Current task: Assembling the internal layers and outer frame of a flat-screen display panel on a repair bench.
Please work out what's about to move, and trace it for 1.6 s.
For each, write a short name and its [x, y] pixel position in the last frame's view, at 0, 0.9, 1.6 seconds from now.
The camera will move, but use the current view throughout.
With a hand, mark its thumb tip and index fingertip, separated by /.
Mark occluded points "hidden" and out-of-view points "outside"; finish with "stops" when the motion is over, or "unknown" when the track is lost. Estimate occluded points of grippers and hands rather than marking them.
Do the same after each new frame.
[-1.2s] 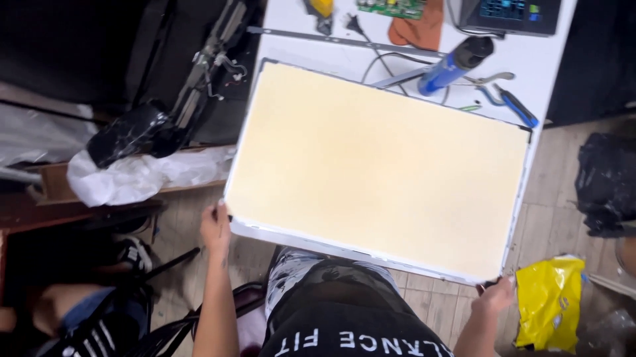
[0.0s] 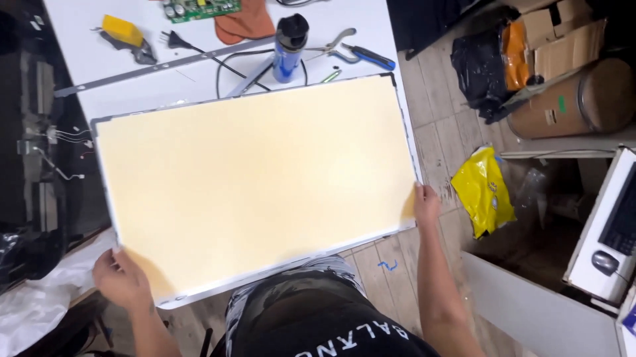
left hand: [114, 249]/[112, 250] [138, 297]/[163, 297] [149, 309]/[179, 309]
right hand: [419, 183]/[416, 194] [397, 94]/[403, 89] [384, 59]/[391, 76]

